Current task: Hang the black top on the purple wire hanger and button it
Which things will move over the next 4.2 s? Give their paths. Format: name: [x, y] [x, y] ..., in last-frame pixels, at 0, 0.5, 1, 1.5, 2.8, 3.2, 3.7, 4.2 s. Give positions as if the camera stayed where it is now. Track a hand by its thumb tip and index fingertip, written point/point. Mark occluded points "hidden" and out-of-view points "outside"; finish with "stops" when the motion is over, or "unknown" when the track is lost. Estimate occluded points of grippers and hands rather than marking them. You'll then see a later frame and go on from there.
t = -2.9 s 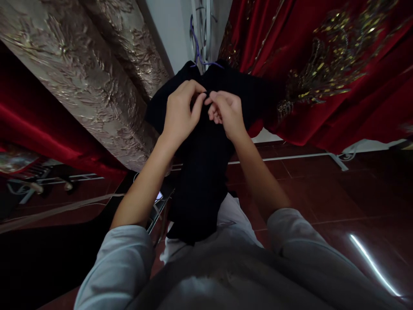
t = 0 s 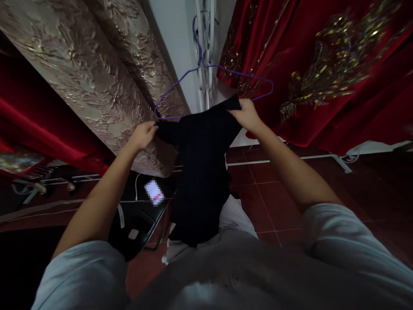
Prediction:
black top: [202, 165] [205, 163] [210, 142] [210, 144] [200, 153] [202, 144] stops
purple wire hanger: [202, 65] [204, 63] [198, 58] [204, 65] [222, 66] [210, 50] [210, 55] [214, 66]
left hand: [157, 128]/[157, 134] [178, 85]/[176, 87] [167, 65]/[168, 73] [181, 85]/[172, 91] [160, 97]/[170, 109] [175, 127]/[173, 123] [182, 125]/[175, 120] [178, 143]/[174, 140]
right hand: [226, 110]/[230, 113] [240, 112]/[243, 94] [265, 66]/[259, 77] [274, 77]/[252, 79] [226, 118]/[246, 85] [229, 102]/[239, 61] [232, 103]/[242, 63] [218, 121]/[225, 114]

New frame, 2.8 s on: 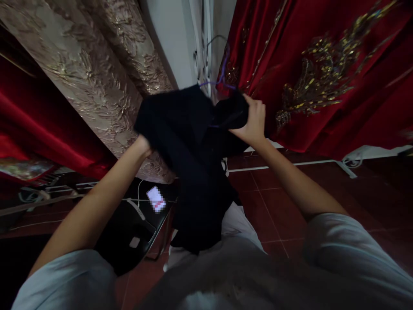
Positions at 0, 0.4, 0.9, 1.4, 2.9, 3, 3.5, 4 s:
black top: [201, 159] [203, 151] [205, 150] [203, 151] [210, 150] [210, 150] [208, 151] [210, 147]
purple wire hanger: [219, 82] [207, 68] [208, 72] [214, 83] stops
left hand: [164, 110]/[173, 120] [177, 136]/[175, 132] [184, 134]/[177, 129] [180, 150]/[176, 148] [209, 166]/[209, 157] [209, 166]/[207, 157] [209, 167]/[205, 161] [217, 154]/[214, 142]
right hand: [225, 127]/[242, 96] [226, 113]/[234, 77] [229, 113]/[237, 79] [217, 130]/[224, 122] [210, 163]/[212, 169] [210, 165]/[211, 169] [208, 163]/[209, 168] [209, 97]/[210, 106]

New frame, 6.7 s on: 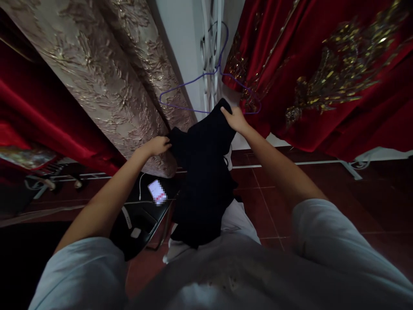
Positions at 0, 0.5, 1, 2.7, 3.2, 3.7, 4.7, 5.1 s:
black top: [203, 172] [207, 165] [208, 172] [216, 149] [225, 128] [199, 173] [211, 153] [211, 145]
purple wire hanger: [217, 71] [217, 71] [217, 71] [218, 70] [211, 87] [198, 116] [210, 69] [205, 72]
right hand: [220, 106]/[226, 115] [241, 103]/[251, 114] [238, 107]/[247, 118] unknown

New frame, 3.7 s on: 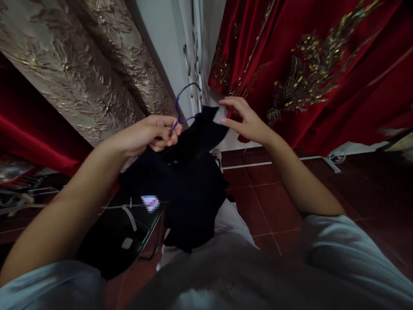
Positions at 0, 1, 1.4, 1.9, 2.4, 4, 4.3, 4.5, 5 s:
black top: [187, 177] [199, 156] [199, 149] [200, 147] [197, 146] [196, 178] [197, 167] [192, 174] [193, 174]
purple wire hanger: [180, 121] [191, 77] [185, 81] stops
left hand: [172, 136]/[176, 132] [186, 136]/[186, 126] [199, 143]/[199, 137] [202, 170]/[202, 168] [205, 158]/[205, 161] [190, 120]/[198, 127] [177, 145]/[170, 147] [162, 156]/[157, 151] [179, 156]/[174, 158]
right hand: [219, 127]/[215, 116] [261, 98]/[262, 98] [199, 156]/[202, 165] [199, 163]/[205, 177] [201, 74]/[198, 99] [192, 118]/[193, 126] [194, 103]/[196, 110] [191, 122]/[195, 118] [196, 108]/[196, 108]

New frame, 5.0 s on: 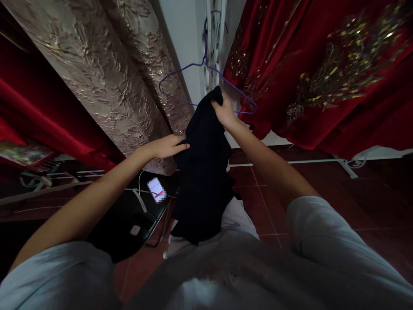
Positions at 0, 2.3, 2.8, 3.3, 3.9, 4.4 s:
black top: [203, 168] hidden [197, 182] [207, 137] [208, 144] [212, 139]
purple wire hanger: [205, 64] hidden [205, 107] [236, 35] [217, 57] [224, 65]
right hand: [211, 99]/[211, 99] [260, 72]/[228, 104] [209, 124]/[212, 98] [240, 98]/[263, 63] [245, 114]/[248, 69] [218, 152]/[216, 155]

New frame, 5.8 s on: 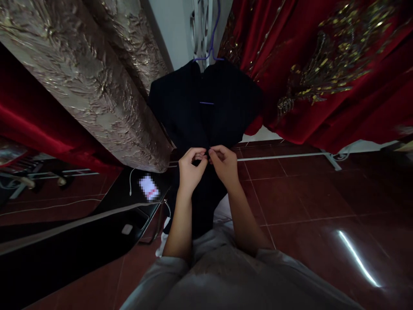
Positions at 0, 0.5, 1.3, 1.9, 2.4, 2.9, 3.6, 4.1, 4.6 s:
black top: [203, 136] [202, 135] [198, 144] [197, 168] [197, 171] [197, 172] [206, 140] [203, 141] [212, 129]
purple wire hanger: [212, 57] [212, 57] [212, 57] [212, 57] [212, 57] [212, 57] [212, 49] [205, 48] outside
left hand: [205, 157]/[207, 152] [206, 157]/[205, 156] [149, 69]/[152, 81] [198, 113]/[196, 115] [205, 130]/[199, 129] [171, 144]/[169, 142] [169, 86]/[172, 79] [174, 54]/[163, 63] [195, 49]/[187, 37]
right hand: [209, 150]/[208, 151] [208, 91]/[208, 97] [202, 120]/[206, 123] [196, 138]/[198, 121] [204, 118]/[206, 116] [219, 107]/[224, 114] [269, 87]/[269, 83] unknown

